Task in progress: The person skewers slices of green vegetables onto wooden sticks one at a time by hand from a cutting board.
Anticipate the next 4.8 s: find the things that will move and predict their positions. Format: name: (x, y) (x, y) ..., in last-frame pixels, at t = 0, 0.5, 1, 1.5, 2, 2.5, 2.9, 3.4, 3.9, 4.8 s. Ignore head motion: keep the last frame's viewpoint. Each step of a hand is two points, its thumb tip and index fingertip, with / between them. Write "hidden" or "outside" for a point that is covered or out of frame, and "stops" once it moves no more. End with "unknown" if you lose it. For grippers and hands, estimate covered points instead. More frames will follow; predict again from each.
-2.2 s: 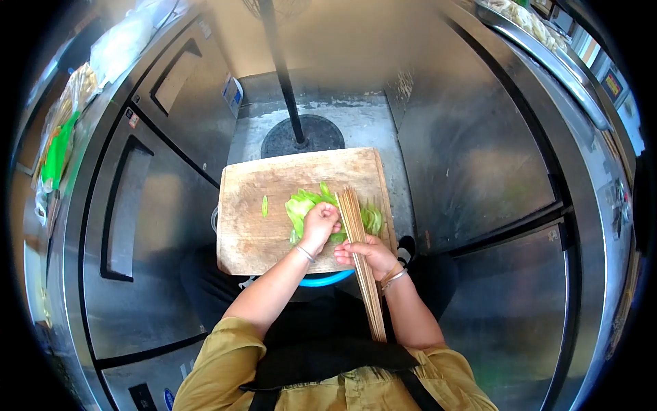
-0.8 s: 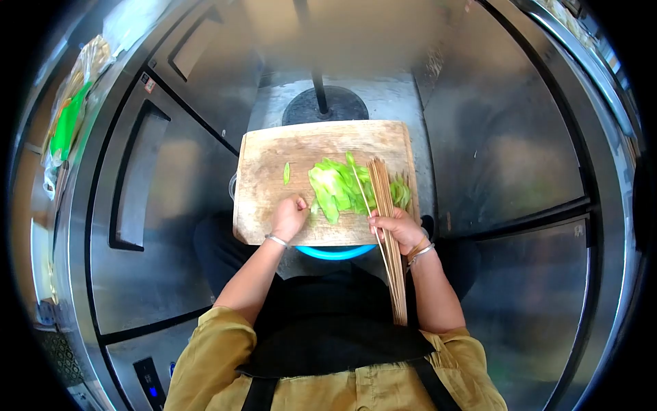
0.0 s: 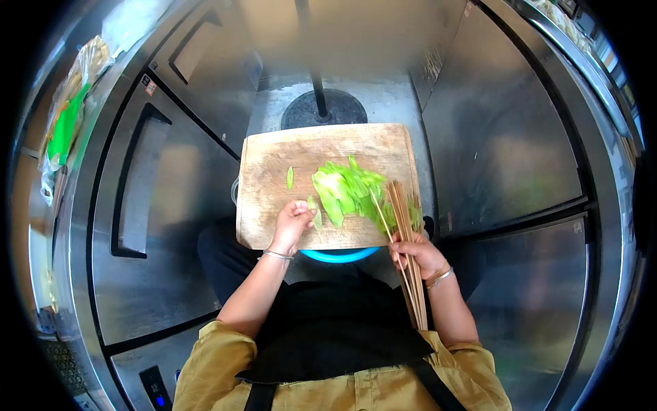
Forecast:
bundle of bare wooden skewers: (409, 255) (399, 255) (399, 255) (399, 256) (398, 256) (398, 256) (399, 256) (397, 257) (398, 258) (393, 259)
single wooden skewer: (393, 247) (384, 255) (386, 257) (387, 258) (386, 259) (387, 259) (388, 261) (386, 268) hidden hidden
green vegetable slice: (314, 212) (349, 197) (355, 193) (355, 197) (356, 199) (359, 200) (363, 207) (366, 220) hidden hidden
left hand: (314, 210)/(310, 208) (346, 193)/(344, 191) (353, 190)/(349, 180) (356, 193)/(358, 190) (349, 194)/(349, 185) (354, 195)/(352, 190) (361, 203)/(357, 201) (364, 216)/(359, 213) (372, 219)/(369, 213) (362, 213)/(361, 215)
right hand: (395, 246)/(394, 242) (384, 251)/(384, 248) (383, 252)/(384, 250) (383, 253)/(384, 251) (382, 253)/(383, 251) (382, 252)/(383, 251) (382, 252)/(383, 250) (381, 250)/(382, 245) (386, 250)/(380, 247) (380, 251)/(375, 248)

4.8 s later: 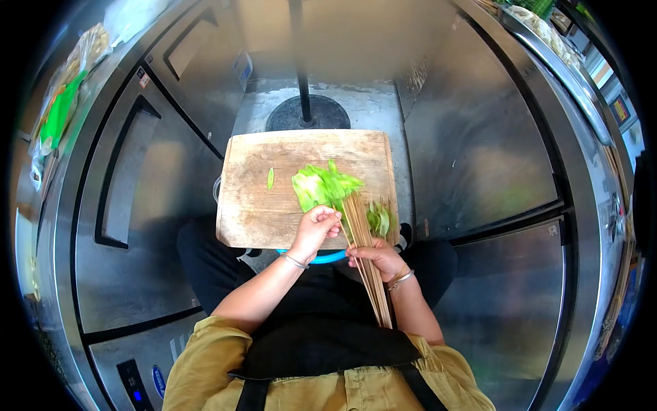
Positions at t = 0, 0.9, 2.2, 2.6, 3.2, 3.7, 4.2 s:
green vegetable slice: hidden (305, 198) (309, 196) (327, 196) (328, 201) (333, 208) (333, 207)
left hand: (339, 213)/(337, 216) (309, 205)/(307, 205) (308, 194)/(306, 191) (327, 196)/(327, 193) (329, 199)/(331, 193) (331, 206)/(335, 203) (328, 200)/(332, 197)

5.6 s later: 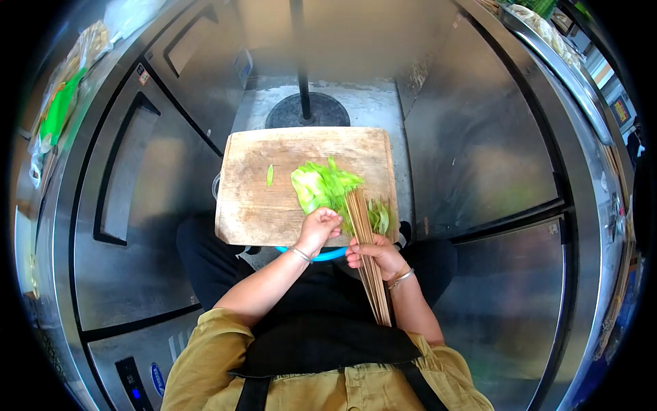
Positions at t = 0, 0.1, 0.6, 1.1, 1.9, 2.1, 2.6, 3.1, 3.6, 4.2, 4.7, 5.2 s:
green vegetable slice: hidden hidden hidden hidden (309, 210) (310, 211) (317, 201) (326, 196) (325, 194) (324, 195) (329, 201) (329, 201)
left hand: (341, 216)/(338, 218) (341, 218)/(337, 220) (333, 216)/(329, 216) (317, 206)/(317, 206) (304, 210)/(298, 206) (306, 213)/(303, 211) (314, 204)/(314, 200) (325, 197)/(325, 198) (327, 197)/(324, 190) (326, 195)/(327, 183) (328, 199)/(331, 198) (325, 198)/(326, 194)

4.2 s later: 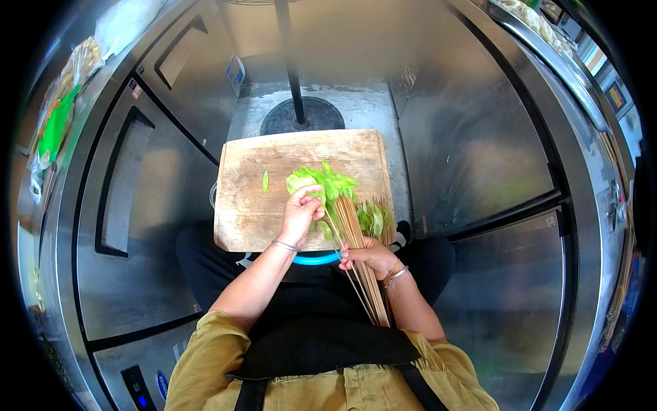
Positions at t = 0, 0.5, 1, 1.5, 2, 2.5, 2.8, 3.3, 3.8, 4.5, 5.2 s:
bundle of bare wooden skewers: (361, 260) (361, 260) (361, 261) (361, 260) (361, 259) (360, 261) (361, 261) (357, 268) (361, 268) (365, 269) (372, 270)
bunch of skewers with green slices: (372, 224) (372, 225) (372, 225) (371, 224) (371, 224) (371, 226) (373, 225) (379, 234) (386, 234) (384, 233) (369, 244)
green vegetable slice: (318, 199) (323, 205) (324, 205) (323, 206) (325, 209) (332, 223) (333, 224) hidden hidden hidden hidden
left hand: (320, 199)/(320, 188) (321, 203)/(325, 202) (319, 202)/(320, 198) (318, 203)/(318, 200) (322, 206)/(320, 203) (329, 235)/(325, 236) (339, 247)/(343, 251) (341, 247)/(343, 247) (341, 255)/(348, 252) (355, 261)/(366, 267) (379, 279)/(393, 282)
right hand: (345, 254)/(345, 249) (344, 253)/(345, 250) (345, 253)/(346, 250) (344, 254)/(345, 249) (344, 253)/(345, 250) (344, 253)/(343, 250) (343, 253)/(341, 247) (341, 256)/(340, 247) (345, 256)/(346, 247) (352, 252)/(350, 245) (364, 251)/(360, 245)

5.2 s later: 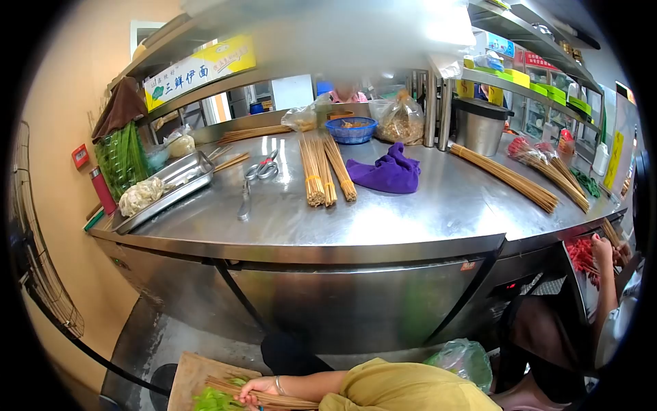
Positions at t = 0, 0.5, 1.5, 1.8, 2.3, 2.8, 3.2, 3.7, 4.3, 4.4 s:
bundle of bare wooden skewers: (262, 398) (257, 395) (247, 391) (245, 389) (244, 390) (246, 396) stops
bunch of skewers with green slices: (241, 394) (243, 403) (247, 404) (245, 404) (245, 404) (241, 401) (241, 405) (241, 403) (228, 386) (227, 385)
left hand: (258, 397)/(266, 388) (251, 403)/(255, 394) (259, 398)/(261, 390) (260, 400)/(262, 391) (273, 398)/(269, 390) (273, 395)/(271, 389) (269, 403)/(270, 396) (264, 403)/(267, 400) (220, 396)/(223, 397) (220, 396)/(223, 397)
right hand: (244, 399)/(239, 400) (242, 393)/(236, 396) (236, 385)/(230, 389) (234, 382)/(230, 385) (234, 383)/(230, 386) (235, 392)/(234, 397) (237, 398)/(238, 402) stops

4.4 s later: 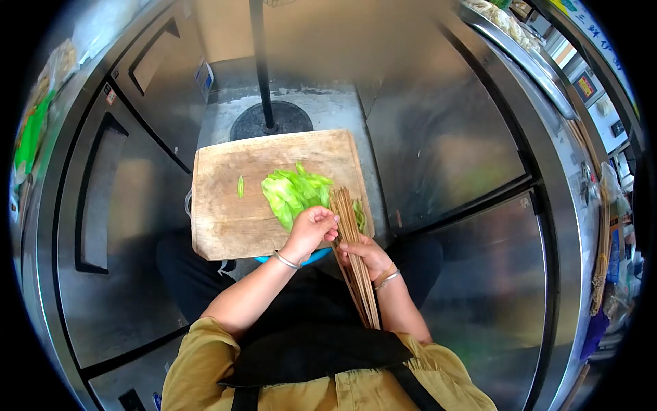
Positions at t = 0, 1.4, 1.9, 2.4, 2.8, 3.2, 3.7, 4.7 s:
single wooden skewer: hidden (345, 255) (341, 250) (340, 251) (339, 252) (339, 256) (339, 257) (338, 267)
green vegetable slice: hidden (277, 191) (307, 187) (310, 192) (311, 197) (310, 205) (311, 201) (319, 221)
left hand: (336, 216)/(335, 219) (278, 197)/(275, 191) (308, 188)/(304, 182) (310, 190)/(311, 179) (308, 196)/(313, 192) (309, 203)/(315, 202) (305, 195)/(308, 191) (317, 220)/(314, 218)

